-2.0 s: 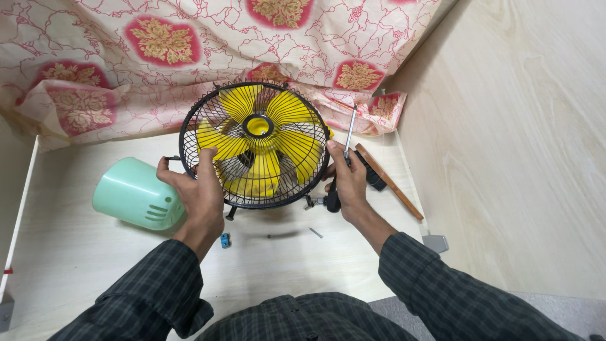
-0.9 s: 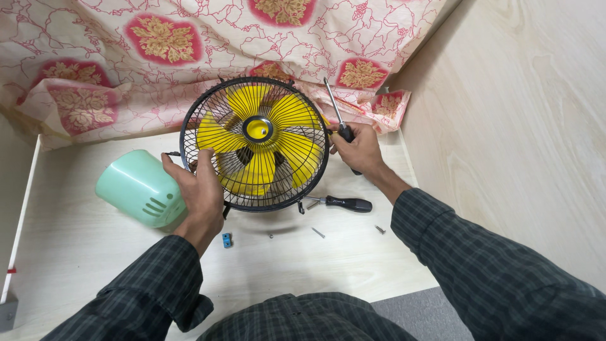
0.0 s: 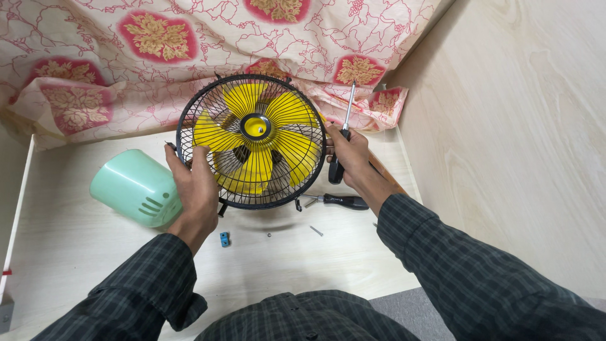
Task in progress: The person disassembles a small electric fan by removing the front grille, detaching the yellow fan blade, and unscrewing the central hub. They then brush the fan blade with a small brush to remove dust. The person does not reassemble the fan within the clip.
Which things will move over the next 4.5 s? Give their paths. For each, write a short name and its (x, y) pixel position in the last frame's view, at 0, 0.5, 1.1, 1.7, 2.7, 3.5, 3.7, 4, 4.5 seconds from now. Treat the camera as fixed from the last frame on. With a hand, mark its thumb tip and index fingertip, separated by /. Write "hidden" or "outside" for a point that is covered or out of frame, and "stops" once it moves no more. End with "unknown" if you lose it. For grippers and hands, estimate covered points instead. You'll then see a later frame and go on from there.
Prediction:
black wire front grille: (254, 137) (255, 139) (255, 141) (256, 140) (254, 140) (253, 127) (255, 125) (262, 119) (265, 110)
black-handled screwdriver: (344, 135) (342, 134) (345, 139) (337, 139) (328, 129) (340, 114) (347, 111) (352, 110) (360, 117)
left hand: (203, 148)/(166, 148) (202, 143)/(170, 140) (212, 147)/(170, 148) (214, 146)/(179, 148) (214, 144)/(183, 151) (190, 132)/(178, 148) (180, 126)/(179, 146) (183, 126)/(184, 134) (159, 104)/(185, 94)
right hand: (327, 125)/(327, 134) (327, 126)/(327, 134) (325, 124)/(327, 139) (308, 134)/(318, 147) (291, 139)/(318, 136) (305, 108)/(325, 121) (316, 101)/(325, 114) (325, 98)/(330, 106) (340, 95)/(340, 110)

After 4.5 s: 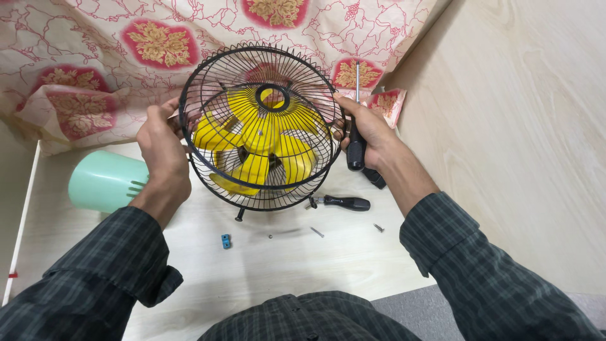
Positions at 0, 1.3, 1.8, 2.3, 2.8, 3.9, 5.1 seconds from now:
black wire front grille: (264, 112) (169, 87) (169, 86) (164, 94) (146, 100) (133, 140) (136, 142)
black-handled screwdriver: (357, 117) (285, 103) (291, 126) (295, 122) (292, 119) (296, 134) (327, 167)
left hand: (161, 108)/(186, 98) (108, 134)/(105, 124) (99, 110)/(101, 115) (97, 137)/(93, 141) (98, 152)/(100, 157) (154, 135)/(111, 131) (248, 167)/(247, 147)
right hand: (337, 96)/(337, 111) (286, 92)/(273, 92) (285, 121)/(282, 124) (291, 123)/(291, 124) (285, 125)/(288, 126) (296, 130)/(302, 130) (332, 172)/(351, 153)

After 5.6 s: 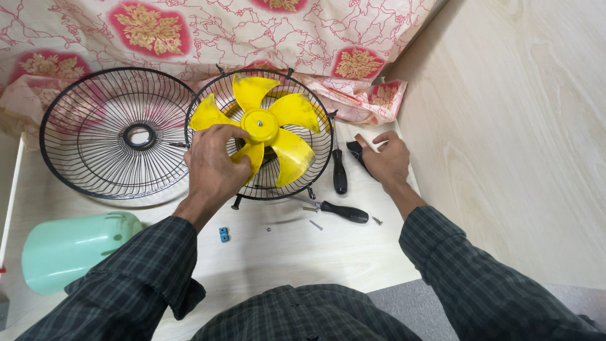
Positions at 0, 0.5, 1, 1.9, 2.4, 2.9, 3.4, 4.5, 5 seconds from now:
yellow fan blade: (259, 126) (258, 126) (259, 126) (259, 126) (259, 127) (259, 126) (259, 128) (259, 122) (260, 93)
black-handled screwdriver: (328, 207) (328, 207) (325, 217) (330, 194) stops
wooden brush with black bristles: (362, 152) (362, 152) (362, 152) (375, 163) (379, 149) (329, 146) (327, 151) (318, 127) (357, 108)
left hand: (243, 160)/(244, 139) (247, 160)/(244, 139) (247, 158)/(245, 139) (247, 150)/(228, 144) (250, 164)/(236, 167) (269, 160)/(240, 170) (268, 161)/(244, 170) (267, 166)/(243, 152) (273, 146)/(242, 124)
right hand: (359, 144)/(378, 145) (362, 168)/(371, 156) (334, 231)/(330, 213) (371, 181)/(386, 154) (365, 160)/(387, 141) (307, 156)/(327, 127) (297, 168)/(317, 133) (301, 155)/(313, 127) (329, 112)/(347, 110)

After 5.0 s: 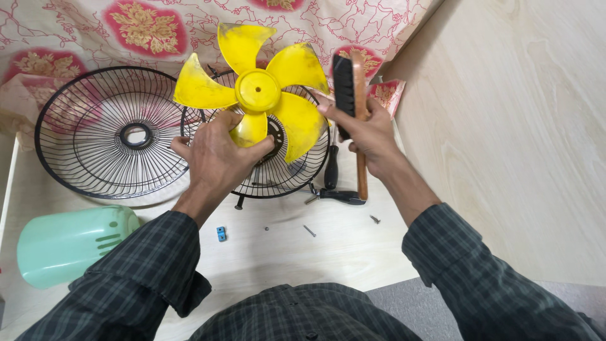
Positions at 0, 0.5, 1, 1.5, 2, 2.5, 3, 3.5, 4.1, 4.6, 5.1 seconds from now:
yellow fan blade: (258, 92) (262, 101) (272, 103) (284, 93) (263, 94) (240, 121) (234, 127) (236, 128) (230, 124) (225, 113) (222, 104)
wooden brush with black bristles: (354, 106) (378, 164) (370, 157) stops
left hand: (271, 145)/(239, 123) (272, 155)/(244, 134) (280, 154)/(253, 134) (254, 114)/(239, 111) (209, 96)/(239, 104) (208, 102)/(231, 85) (194, 112)/(234, 107) (190, 110)/(237, 104) (181, 114)/(231, 108) (173, 99)/(226, 96) (167, 91)/(223, 81)
right hand: (327, 111)/(345, 109) (357, 160)/(382, 157) (350, 105)/(343, 118) (325, 115)/(322, 118) (311, 121)/(305, 120) (294, 135)/(291, 136) (362, 106)/(356, 115) (367, 172)/(381, 147) (375, 169)/(382, 147) (369, 173)/(380, 148) (371, 175)/(381, 151)

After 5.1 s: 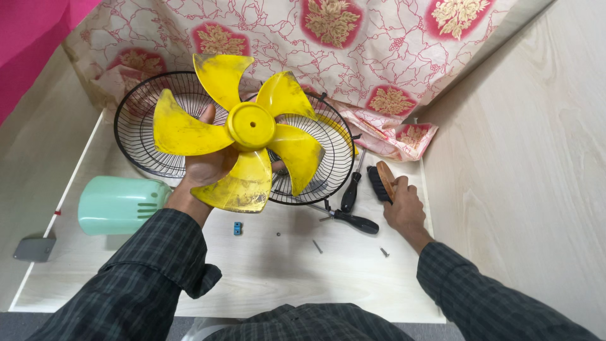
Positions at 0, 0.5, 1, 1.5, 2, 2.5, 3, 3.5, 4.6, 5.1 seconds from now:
yellow fan blade: (252, 126) (254, 131) (245, 130) (222, 139) (237, 139) (238, 139) (229, 137) (219, 134) stops
wooden brush with black bristles: (386, 188) (387, 185) (387, 191) (382, 161) (260, 150) (250, 146) (247, 152) (240, 153) (226, 145) (248, 158)
left hand: (208, 111)/(255, 107) (210, 109)/(255, 106) (203, 118)/(247, 112) (189, 134)/(219, 121) (215, 129)/(233, 117) (215, 132)/(238, 121) (203, 130)/(236, 126) (189, 126)/(224, 122) (192, 123)/(243, 119) (192, 123)/(228, 120)
right hand: (385, 207)/(398, 185) (387, 203)/(397, 181) (388, 206)/(400, 183) (380, 177)/(402, 145) (263, 166)/(286, 123) (251, 155)/(283, 117) (245, 167)/(275, 129) (237, 171)/(266, 130) (225, 166)/(259, 117) (244, 172)/(273, 135)

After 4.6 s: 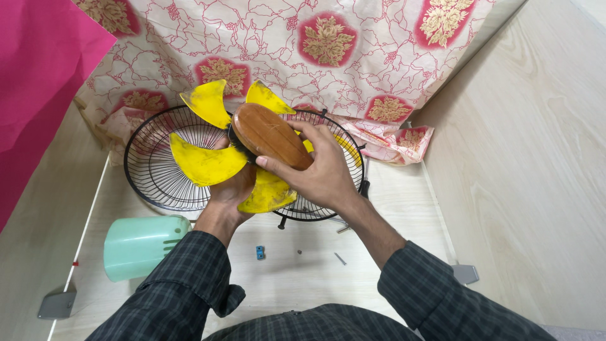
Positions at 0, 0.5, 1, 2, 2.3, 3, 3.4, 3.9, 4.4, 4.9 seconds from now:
yellow fan blade: (245, 138) (248, 137) (258, 137) (256, 133) (249, 128) (236, 128) (239, 138) (254, 134) (266, 144) (264, 144)
wooden brush with black bristles: (277, 143) (296, 155) (299, 135) (297, 127) (305, 127) (294, 144) (291, 146) (300, 139) (293, 129) (290, 138)
left hand: (227, 132)/(271, 127) (226, 132)/(257, 129) (237, 133)/(263, 123) (229, 127)/(264, 119) (217, 121)/(256, 112) (208, 127)/(240, 115) (214, 137)/(245, 130) (231, 126)/(260, 120) (242, 139)/(270, 131) (250, 137)/(269, 125)
right hand: (262, 168)/(287, 124) (278, 173)/(299, 140) (285, 151)/(306, 122) (284, 144)/(308, 111) (292, 141)/(315, 116) (280, 164)/(303, 127) (278, 168)/(297, 127) (286, 156)/(306, 120) (281, 146)/(302, 113) (277, 156)/(298, 123)

